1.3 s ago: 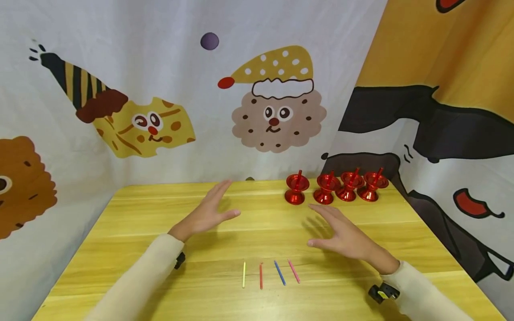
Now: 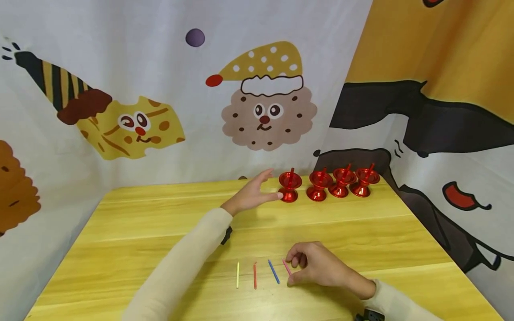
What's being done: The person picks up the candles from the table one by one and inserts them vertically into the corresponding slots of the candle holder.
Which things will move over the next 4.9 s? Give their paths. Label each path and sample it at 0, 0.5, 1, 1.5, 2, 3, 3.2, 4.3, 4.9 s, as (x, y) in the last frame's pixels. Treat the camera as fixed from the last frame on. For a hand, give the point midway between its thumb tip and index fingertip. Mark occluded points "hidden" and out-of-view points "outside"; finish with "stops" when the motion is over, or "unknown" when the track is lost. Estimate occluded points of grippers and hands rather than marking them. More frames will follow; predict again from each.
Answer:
red metallic candle holder: (290, 185) (290, 185) (290, 185) (289, 185) (280, 188) (260, 197) (255, 199) (248, 206) (246, 209)
pink candle: (288, 269) (287, 270) (288, 270) (287, 270) (287, 269) (286, 269) (286, 270) (273, 210) (255, 191)
left hand: (279, 181) (285, 180) (292, 177) (292, 178) (284, 182) (264, 191) (260, 193) (252, 200) (250, 203)
right hand: (288, 275) (287, 276) (287, 276) (287, 276) (287, 276) (290, 275) (291, 273) (275, 216) (254, 194)

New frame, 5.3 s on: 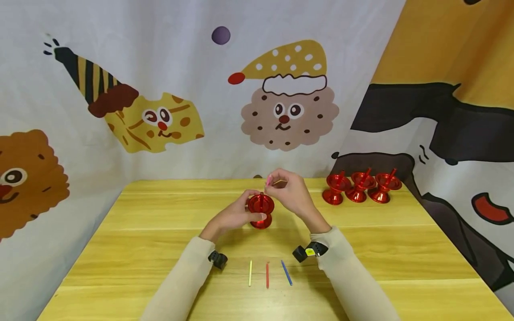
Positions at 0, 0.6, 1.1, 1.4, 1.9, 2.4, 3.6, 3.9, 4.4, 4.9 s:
red metallic candle holder: (260, 209) (260, 210) (260, 209) (260, 209) (259, 209) (253, 208) (244, 206) stops
red metallic candle holder: (336, 187) (336, 187) (336, 187) (336, 187) (336, 187) (336, 187) (336, 187) (336, 188) (334, 187) (325, 190)
pink candle: (267, 185) (263, 188) (262, 189) (261, 190) (262, 189) (254, 188) (244, 185) stops
left hand: (264, 204) (264, 204) (265, 204) (265, 204) (264, 204) (257, 203) (247, 195) (239, 172) (262, 179) (287, 197)
right hand: (268, 187) (263, 189) (263, 190) (262, 191) (263, 192) (272, 191) (349, 179) (346, 180) (343, 181) (333, 184)

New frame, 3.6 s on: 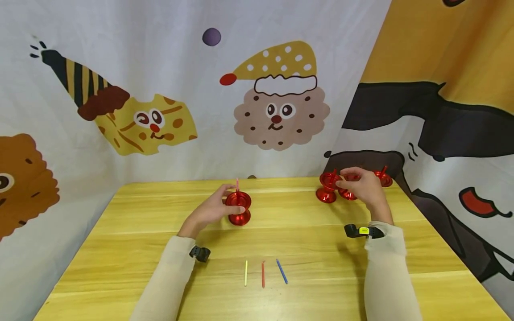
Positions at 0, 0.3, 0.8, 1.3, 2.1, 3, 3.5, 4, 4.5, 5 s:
red metallic candle holder: (328, 185) (329, 186) (327, 185) (318, 188) (297, 196) (280, 202) (274, 204) stops
left hand: (241, 196) (232, 172) (255, 179) (281, 197) (289, 200) (279, 197) (276, 200) stops
right hand: (341, 178) (338, 178) (335, 180) (325, 183) (304, 191) (284, 198) (278, 199) (289, 212) (286, 266) (285, 274)

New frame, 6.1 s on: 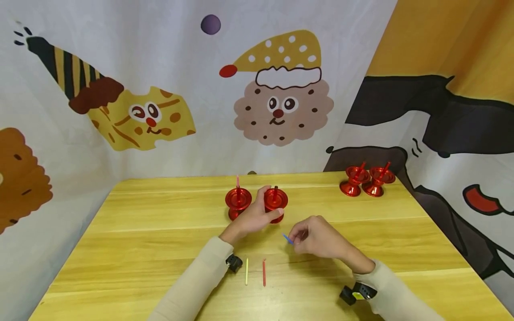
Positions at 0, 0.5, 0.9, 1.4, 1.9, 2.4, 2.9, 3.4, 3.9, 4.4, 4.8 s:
blue candle: (289, 240) (285, 206) (282, 185) (279, 178) (277, 181) (276, 183) (276, 184) (276, 183) stops
right hand: (294, 248) (289, 213) (284, 191) (280, 180) (278, 184) (277, 185) (278, 186) (277, 185) (278, 185) (288, 191) (315, 197)

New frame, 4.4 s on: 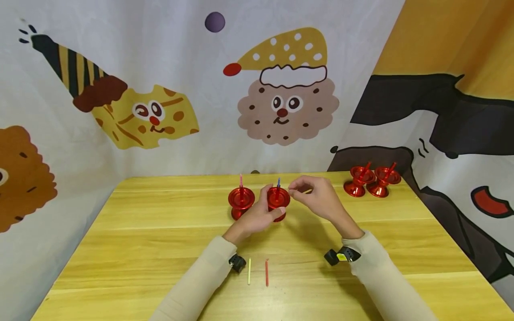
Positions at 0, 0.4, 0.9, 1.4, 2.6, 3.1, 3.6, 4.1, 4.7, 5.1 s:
red metallic candle holder: (358, 180) (358, 180) (358, 180) (359, 180) (341, 189) (331, 195) (326, 198) (318, 204) (308, 209) (306, 212)
left hand: (279, 195) (278, 194) (275, 193) (274, 192) (276, 195) (277, 197) (278, 200) (285, 209) (298, 207) (302, 205)
right hand: (291, 191) (319, 198) (365, 181) (368, 174) (347, 185) (337, 191) (332, 194) (325, 199) (313, 205) (314, 206)

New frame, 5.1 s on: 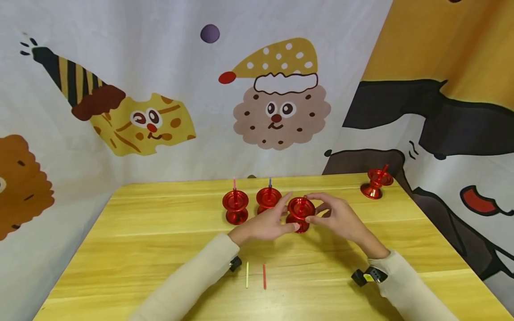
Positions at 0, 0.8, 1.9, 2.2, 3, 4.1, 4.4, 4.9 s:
red candle: (265, 276) (265, 276) (274, 275) (285, 272) (311, 204) (306, 192) stops
right hand: (309, 208) (271, 283) (284, 281) (294, 279) (312, 210) (308, 194) stops

